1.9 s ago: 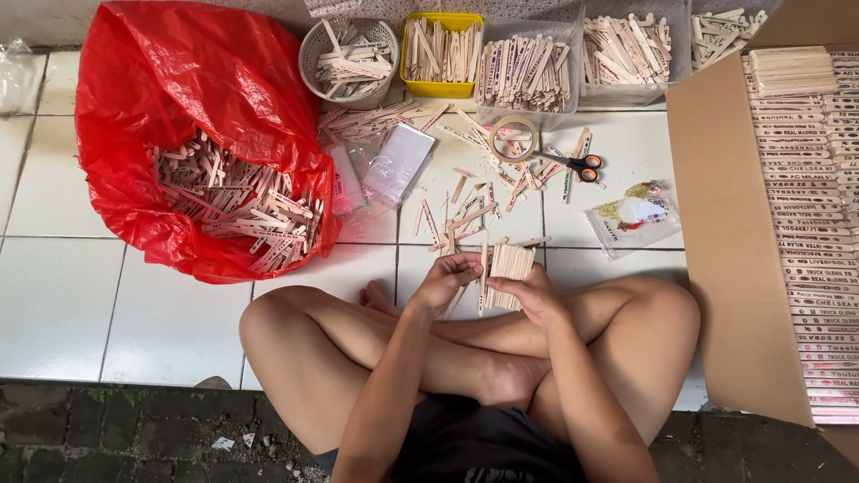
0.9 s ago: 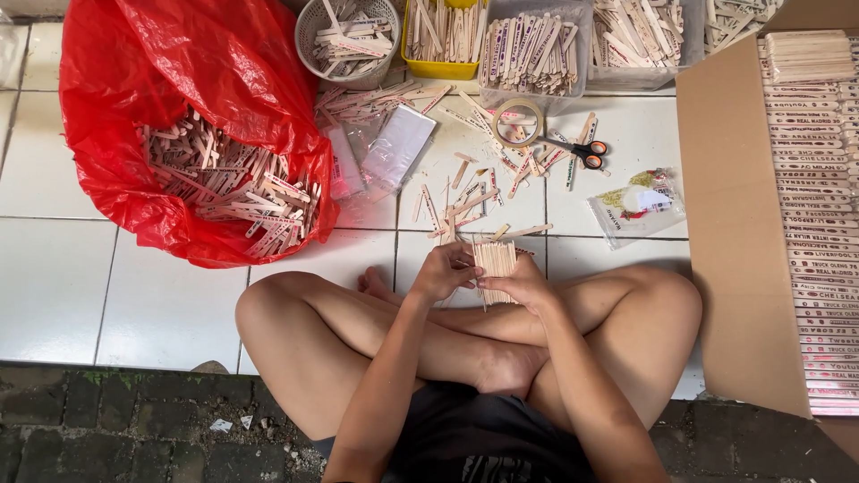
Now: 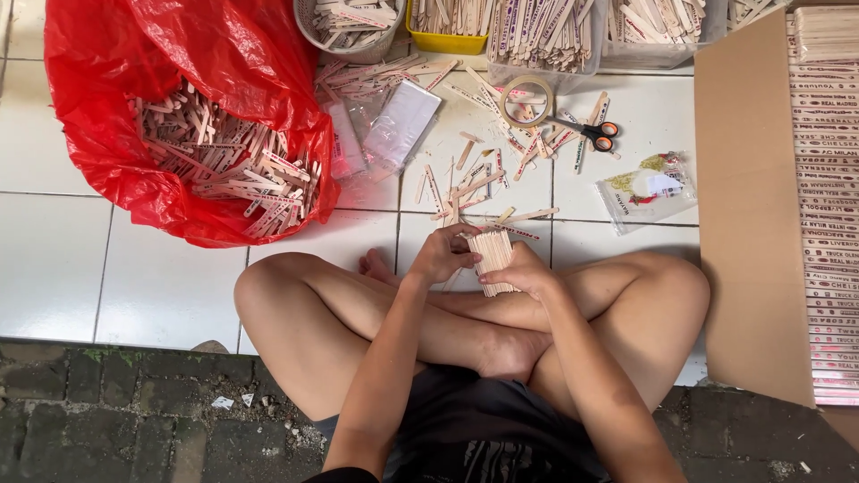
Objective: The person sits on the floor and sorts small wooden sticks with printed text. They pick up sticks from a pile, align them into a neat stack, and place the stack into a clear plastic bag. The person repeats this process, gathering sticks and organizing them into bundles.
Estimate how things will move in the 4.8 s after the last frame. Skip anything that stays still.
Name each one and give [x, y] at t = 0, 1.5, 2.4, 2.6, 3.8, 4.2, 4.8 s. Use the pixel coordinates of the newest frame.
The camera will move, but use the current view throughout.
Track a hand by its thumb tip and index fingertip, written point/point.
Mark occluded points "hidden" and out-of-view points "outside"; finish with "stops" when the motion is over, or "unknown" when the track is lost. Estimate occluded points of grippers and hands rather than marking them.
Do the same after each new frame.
stack of wooden sticks: [494, 260] [488, 274] [499, 232] [498, 226] [525, 222] [528, 220] [541, 219]
small clear plastic bag: hidden hidden hidden [349, 119] [480, 215] stops
left hand: [480, 260]/[481, 234] [500, 232]/[488, 240] [397, 153]/[397, 129] [353, 123]/[359, 116] [476, 212]/[460, 217] [467, 197]/[451, 210] [458, 184]/[454, 198]
right hand: [471, 284]/[482, 260] [472, 289]/[471, 266] [467, 247]/[487, 233] [473, 242]/[483, 235] [494, 234]/[504, 212] [499, 225]/[511, 205] [511, 217]/[521, 209]

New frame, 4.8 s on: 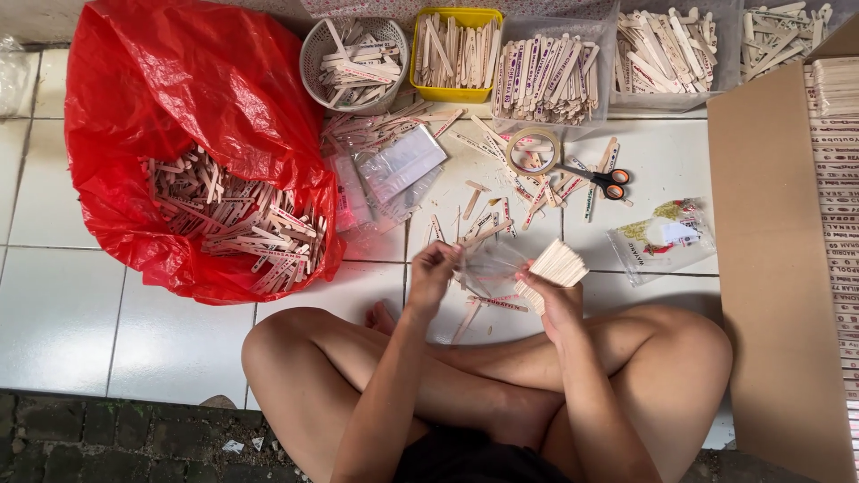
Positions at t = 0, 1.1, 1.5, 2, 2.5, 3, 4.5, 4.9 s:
stack of wooden sticks: [552, 275] [528, 305] [524, 316] [524, 316] [522, 316] [499, 333] [509, 329] [499, 335]
small clear plastic bag: [490, 266] [488, 298] [484, 304] [482, 305] [478, 304] [481, 296] [489, 299] [490, 299]
left hand: [465, 242]/[461, 255] [498, 305]/[492, 296] [493, 310]/[485, 298] [496, 313]/[488, 303] [486, 311]/[481, 301] [472, 282]/[469, 287] [486, 292]/[488, 282] [501, 301]/[497, 285]
right hand: [520, 273]/[530, 263] [496, 323]/[505, 302] [492, 331]/[500, 309] [492, 330]/[501, 308] [491, 333]/[499, 311] [476, 361]/[482, 338] [478, 347]/[486, 322] [476, 359]/[485, 333]

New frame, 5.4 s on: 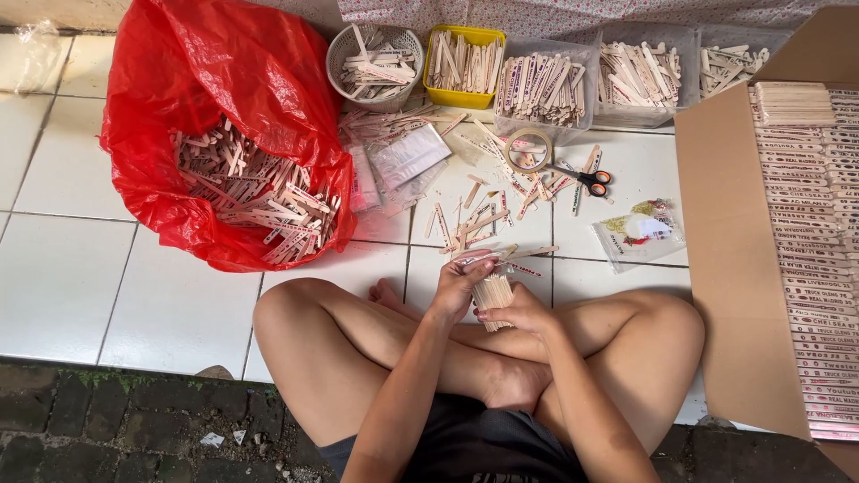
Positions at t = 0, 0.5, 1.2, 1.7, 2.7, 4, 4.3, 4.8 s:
stack of wooden sticks: [494, 301] [497, 296] [503, 295] [500, 297] [494, 291] [479, 268] [477, 265] [476, 258]
left hand: [496, 263]/[492, 250] [509, 283]/[500, 260] [508, 289]/[500, 273] [505, 289]/[495, 278] [508, 283]/[500, 274] [504, 268]/[494, 267] stops
right hand: [471, 320]/[475, 299] [471, 319]/[473, 295] [491, 309]/[495, 282] [489, 302]/[490, 284] [500, 316]/[512, 271] [494, 297]/[512, 266] [477, 308]/[507, 249] [465, 311]/[495, 243]

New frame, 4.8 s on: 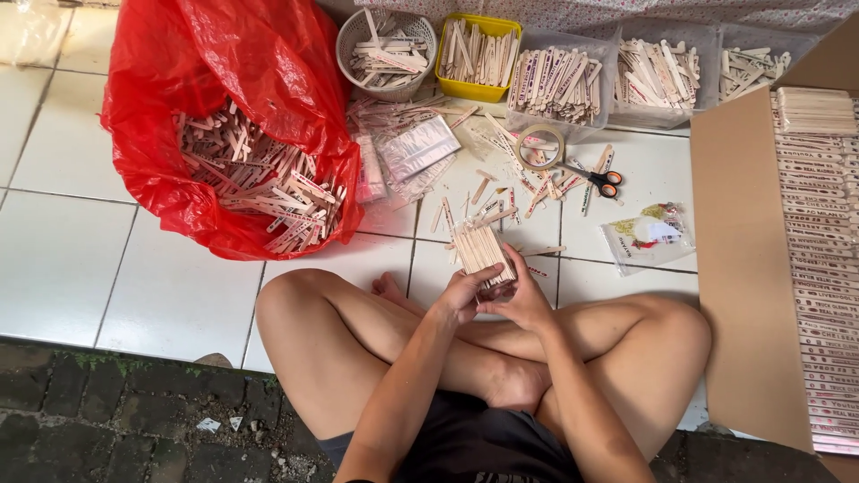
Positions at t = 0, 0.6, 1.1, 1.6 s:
left hand: [509, 263]/[501, 268] [503, 269]/[497, 270] [500, 265]/[491, 264] [491, 252]/[489, 252]
right hand: [470, 311]/[502, 243] [494, 282]/[510, 251] [502, 276]/[508, 266] [490, 285]/[508, 253]

